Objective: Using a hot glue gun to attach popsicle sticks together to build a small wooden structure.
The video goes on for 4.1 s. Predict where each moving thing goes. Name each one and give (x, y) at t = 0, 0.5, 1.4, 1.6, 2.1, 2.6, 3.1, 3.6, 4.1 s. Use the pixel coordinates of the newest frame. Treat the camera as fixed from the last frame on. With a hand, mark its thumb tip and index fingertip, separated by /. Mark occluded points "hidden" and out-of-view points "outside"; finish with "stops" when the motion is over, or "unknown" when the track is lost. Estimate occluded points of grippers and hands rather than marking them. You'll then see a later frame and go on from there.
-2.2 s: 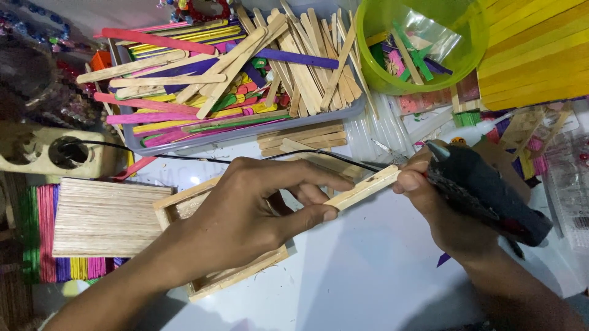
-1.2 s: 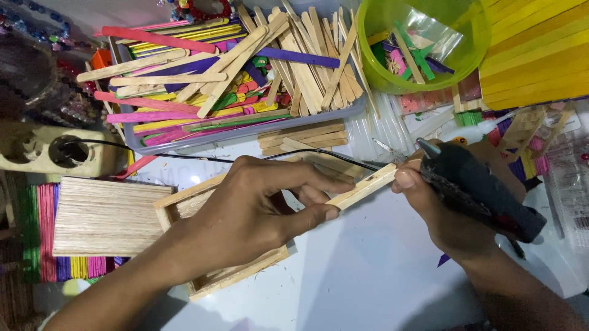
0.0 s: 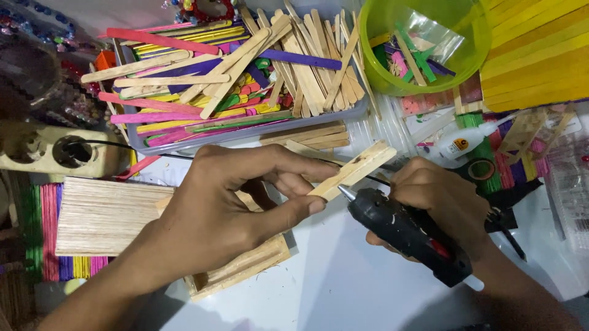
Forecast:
black hot glue gun: (407, 234) (420, 227) (439, 209) (422, 215) (400, 236) (421, 216) (441, 210) (441, 214) (422, 219)
pair of plain popsicle sticks: (347, 176) (346, 176) (348, 179) (349, 180) (349, 180) (347, 180) (346, 183) (347, 188) (345, 184)
right hand: (361, 228)/(385, 203) (373, 212)/(395, 212) (391, 214)/(419, 177) (376, 215)/(402, 190) (360, 225)/(385, 197) (373, 216)/(402, 187) (393, 211)/(421, 174) (389, 216)/(413, 181) (371, 210)/(404, 175)

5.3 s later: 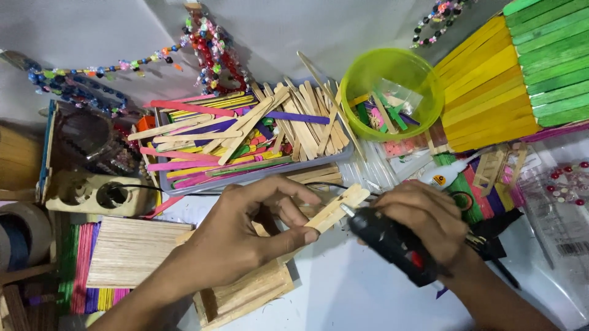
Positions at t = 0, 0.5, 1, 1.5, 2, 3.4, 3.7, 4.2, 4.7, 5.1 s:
black hot glue gun: (392, 245) (374, 253) (379, 251) (374, 253) (371, 258) (406, 232) (404, 233) (397, 237) (403, 233) (405, 232)
left hand: (317, 236)/(316, 206) (314, 233)/(310, 204) (314, 232)/(308, 206) (315, 232)/(307, 205) (314, 233)/(305, 208) (314, 232)/(304, 213) stops
right hand: (365, 231)/(379, 211) (353, 236)/(361, 221) (343, 242)/(364, 216) (339, 247)/(361, 220) (345, 242)/(358, 222) (367, 230)/(394, 204) (364, 231)/(391, 205) (365, 233)/(389, 208) (365, 229)/(393, 204) (365, 227)/(395, 202)

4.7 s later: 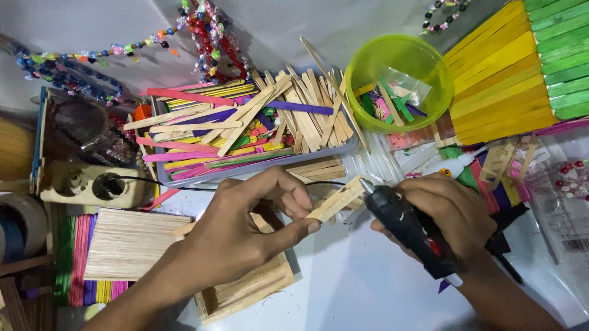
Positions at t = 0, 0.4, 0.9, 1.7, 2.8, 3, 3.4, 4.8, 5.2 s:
black hot glue gun: (409, 229) (411, 227) (406, 230) (418, 224) (406, 274) (418, 279) (457, 283) (391, 268) (411, 247)
pair of plain popsicle sticks: (333, 202) (332, 201) (333, 200) (333, 198) (335, 223) (334, 227) (328, 269) (322, 227) (322, 222)
left hand: (317, 227)/(307, 210) (315, 222)/(306, 210) (315, 222)/(306, 210) (314, 220)/(305, 208) (315, 243)/(300, 223) (313, 251)/(300, 224) (299, 290)/(282, 254) (297, 247)/(263, 247) (294, 244)/(262, 250)
right hand: (369, 224)/(399, 199) (369, 222)/(400, 196) (366, 222)/(396, 198) (385, 209)/(400, 194) (389, 239)/(388, 226) (403, 250)/(400, 233) (417, 281)/(434, 237) (386, 248)/(382, 228) (383, 244)/(389, 221)

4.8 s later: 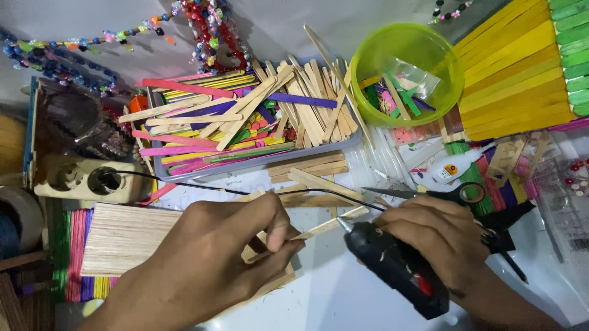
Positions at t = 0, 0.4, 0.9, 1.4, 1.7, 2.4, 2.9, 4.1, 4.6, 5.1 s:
black hot glue gun: (396, 267) (415, 245) (463, 229) (416, 279) (452, 257) (434, 260) (454, 238) (469, 177) (469, 173) (474, 178)
pair of plain popsicle sticks: (326, 226) (327, 221) (325, 256) (322, 245) (324, 243) (334, 236) (332, 233) (309, 208) stops
left hand: (299, 246)/(265, 247) (297, 244)/(264, 250) (295, 276)/(245, 258) (295, 270)/(244, 253) (295, 262)/(246, 248) (307, 255)/(272, 237) (307, 253)/(272, 234) (282, 230)/(238, 217) stops
right hand: (391, 246)/(387, 226) (387, 242)/(393, 218) (451, 180)/(443, 220) (385, 258)/(391, 236) (396, 264)/(400, 233) (379, 234)/(406, 219) (416, 200)/(419, 203) (415, 161)/(410, 167) (411, 161)/(410, 160) (408, 168)/(428, 177)

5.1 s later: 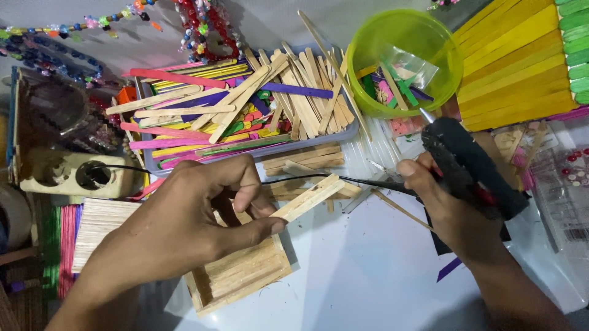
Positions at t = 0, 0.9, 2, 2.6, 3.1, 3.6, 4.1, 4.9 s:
black hot glue gun: (471, 169) (461, 241) (442, 223) (467, 213) (540, 164) (492, 188) (511, 171) (448, 198)
pair of plain popsicle sticks: (304, 201) (309, 242) (306, 213) (333, 234) (313, 212) (345, 236) (337, 250) (339, 217)
left hand: (276, 225)/(232, 211) (280, 266)/(223, 241) (277, 240)/(225, 221) (306, 253)/(257, 221) (287, 240)/(230, 213) (317, 259)/(265, 230) (305, 271)/(248, 242) (315, 238)/(276, 221)
right hand: (405, 160)/(425, 169) (435, 185)/(396, 210) (397, 198)/(404, 185) (381, 214)/(390, 212) (471, 152)/(485, 160) (407, 189)/(436, 190) (476, 178)/(450, 171) (381, 201)/(389, 220)

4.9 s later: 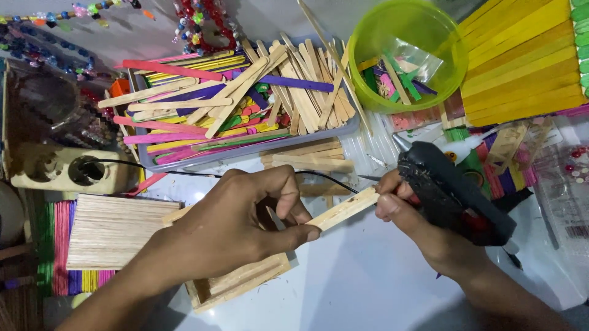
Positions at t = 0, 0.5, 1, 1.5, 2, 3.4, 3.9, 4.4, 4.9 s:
black hot glue gun: (451, 195) (491, 166) (496, 158) (409, 231) (391, 236) (419, 224) (394, 230) stops
pair of plain popsicle sticks: (339, 213) (350, 194) (353, 189) (347, 154) (354, 162) (352, 166) stops
left hand: (314, 236)/(274, 218) (315, 225)/(297, 206) (322, 219)/(310, 227) (314, 201)/(307, 203) (322, 205)/(313, 213) (319, 211)/(316, 217) (319, 214)/(311, 223) stops
right hand: (382, 197)/(390, 216) (415, 171)/(431, 172) (421, 164)/(438, 164) (366, 228)/(384, 198) (353, 244)/(370, 210) (376, 224)/(402, 204) (355, 225)/(377, 197) (368, 200)/(379, 187) (363, 204)/(377, 189)

